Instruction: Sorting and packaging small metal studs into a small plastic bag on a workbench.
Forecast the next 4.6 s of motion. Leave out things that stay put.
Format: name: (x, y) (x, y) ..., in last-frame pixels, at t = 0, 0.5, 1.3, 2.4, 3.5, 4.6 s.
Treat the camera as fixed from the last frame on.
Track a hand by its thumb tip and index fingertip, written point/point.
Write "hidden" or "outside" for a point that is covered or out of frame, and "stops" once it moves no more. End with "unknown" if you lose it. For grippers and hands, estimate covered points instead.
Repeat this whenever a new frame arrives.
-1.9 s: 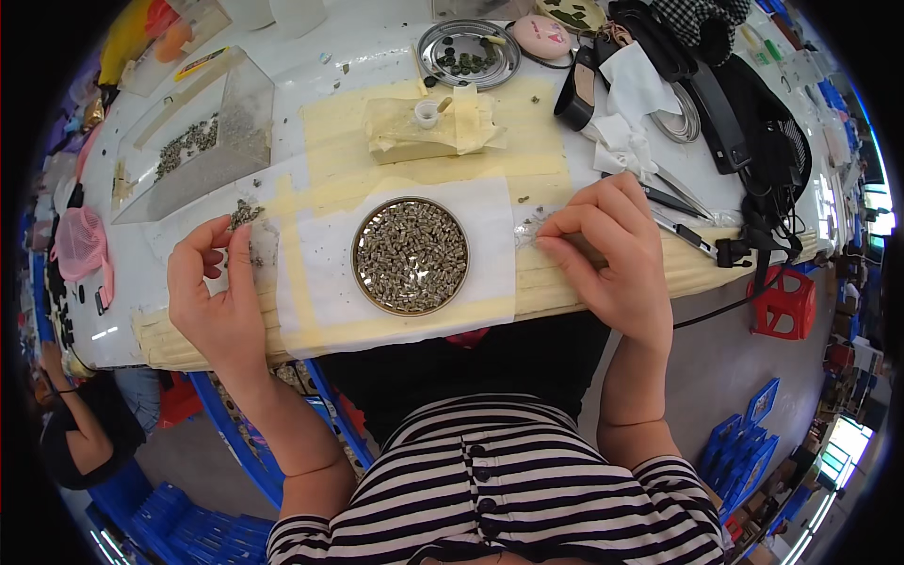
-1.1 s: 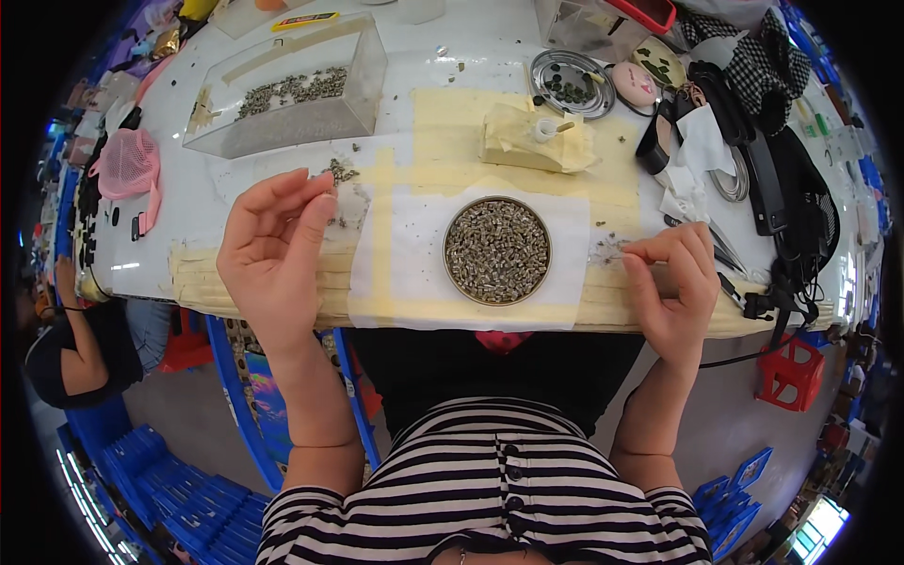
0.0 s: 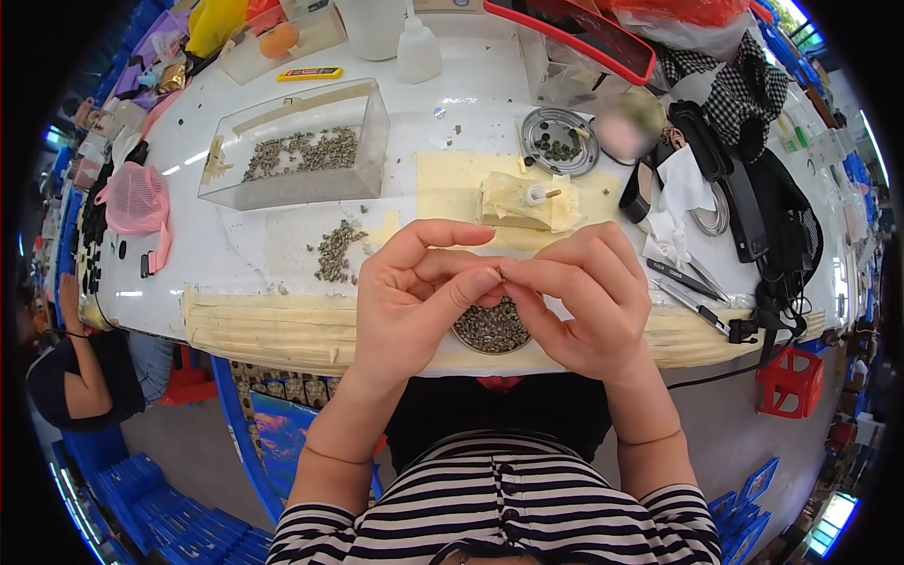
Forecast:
left hand: (486, 275)/(483, 231) (491, 280)/(499, 245) (494, 297)/(496, 283) (498, 281)/(494, 262) (500, 281)/(495, 265) (496, 268)/(492, 253)

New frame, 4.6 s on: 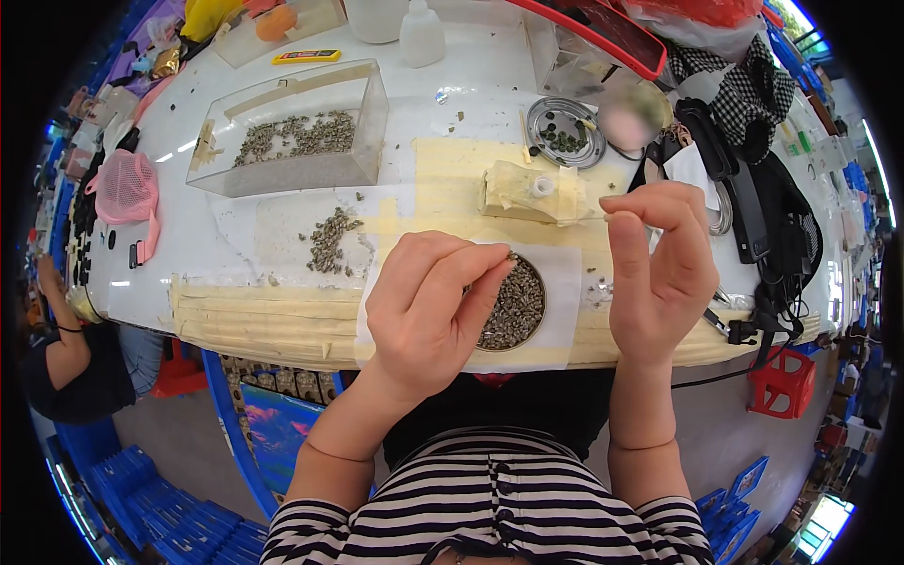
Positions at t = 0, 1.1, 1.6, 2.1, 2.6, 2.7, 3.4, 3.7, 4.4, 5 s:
small metal stud: (511, 256) hidden (514, 257) (530, 281) (510, 265) (515, 270) (523, 284) (528, 292) (524, 277) (517, 263)
right hand: (594, 211)/(606, 210) (566, 232)/(581, 233) (575, 187)/(590, 178) (514, 298)/(519, 280) (519, 289)/(521, 249) (520, 288)/(515, 250) (508, 294)/(508, 266) (509, 312)/(515, 293) (527, 275)/(536, 278) (528, 259)/(541, 266)

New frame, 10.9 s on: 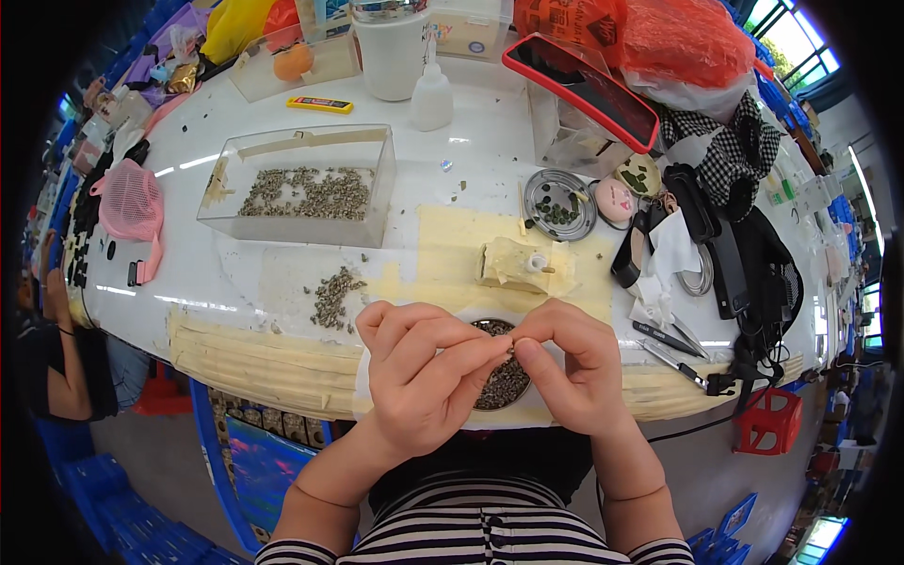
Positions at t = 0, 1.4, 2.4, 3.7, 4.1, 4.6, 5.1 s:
left hand: (496, 356)/(500, 339) (478, 357)/(485, 344) (359, 258)/(357, 248) (497, 345)/(505, 329) (499, 351)/(505, 333) (496, 353)/(506, 337) (494, 349)/(498, 336)
right hand: (517, 343)/(510, 340) (498, 356)/(495, 340) (512, 336)/(508, 331) (517, 341)/(512, 338) (520, 341)/(516, 343) (518, 343)/(510, 348) (518, 349)/(513, 346)

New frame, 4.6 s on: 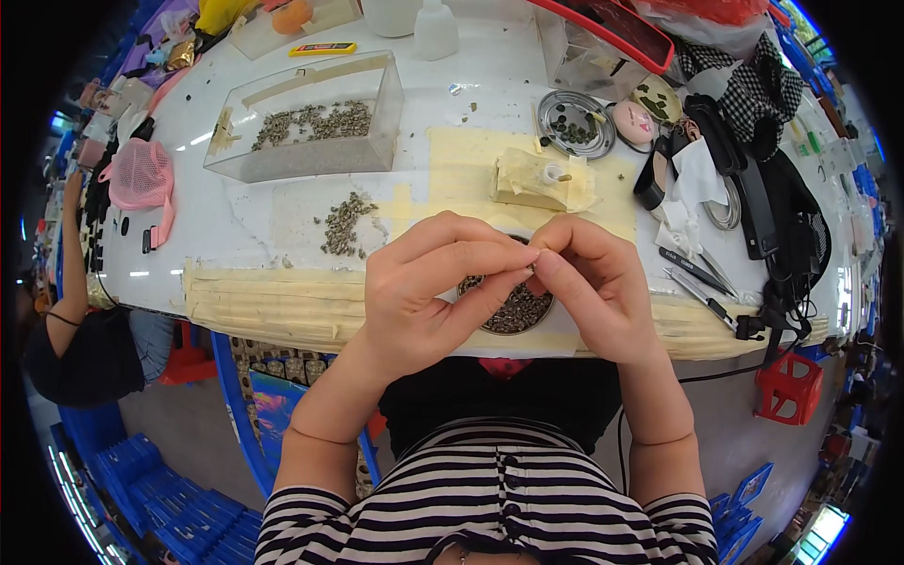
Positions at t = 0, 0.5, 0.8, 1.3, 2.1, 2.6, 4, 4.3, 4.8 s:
small metal stud: (532, 261) (531, 263) (528, 264) (540, 245) hidden hidden (519, 265) (514, 257) hidden
small metal stud: hidden hidden hidden hidden hidden (468, 239) (512, 267) stops
left hand: (513, 271)/(523, 251) (512, 267)/(514, 251) (511, 268)/(513, 251) (503, 264)/(505, 247) (359, 210)/(359, 195) (447, 247)/(445, 238) (497, 274)/(495, 256) (495, 268)/(492, 251) (501, 268)/(499, 245)
right hand: (536, 260)/(529, 267) (537, 266)/(532, 264) (531, 263)/(529, 264) (542, 243)/(545, 241) (538, 241)/(539, 240) (523, 255)/(526, 247) (527, 268)/(522, 263) (525, 262)/(525, 251) (527, 263)/(521, 252)

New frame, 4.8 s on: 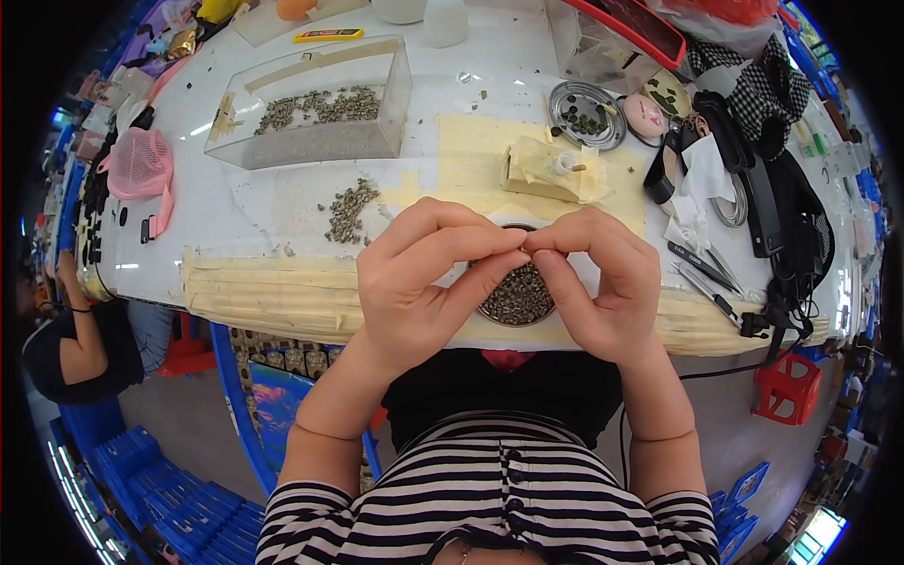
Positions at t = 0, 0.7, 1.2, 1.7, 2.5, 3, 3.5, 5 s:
small metal stud: hidden (368, 242) (368, 242) (369, 240) (460, 234) (511, 246) (516, 265) (515, 256)
left hand: (513, 258)/(511, 234) (515, 276)/(521, 254) (356, 244)/(352, 235) (354, 236)/(354, 224) (449, 242)/(447, 226) (496, 246)/(510, 229) (504, 272)/(517, 240) (504, 267)/(500, 251)
right hand: (538, 253)/(533, 242) (555, 237)/(551, 229) (555, 238)/(552, 229) (554, 234)/(552, 228) (542, 243)/(541, 233) (528, 254)/(533, 242) (526, 266)/(540, 258) (525, 258)/(527, 243)

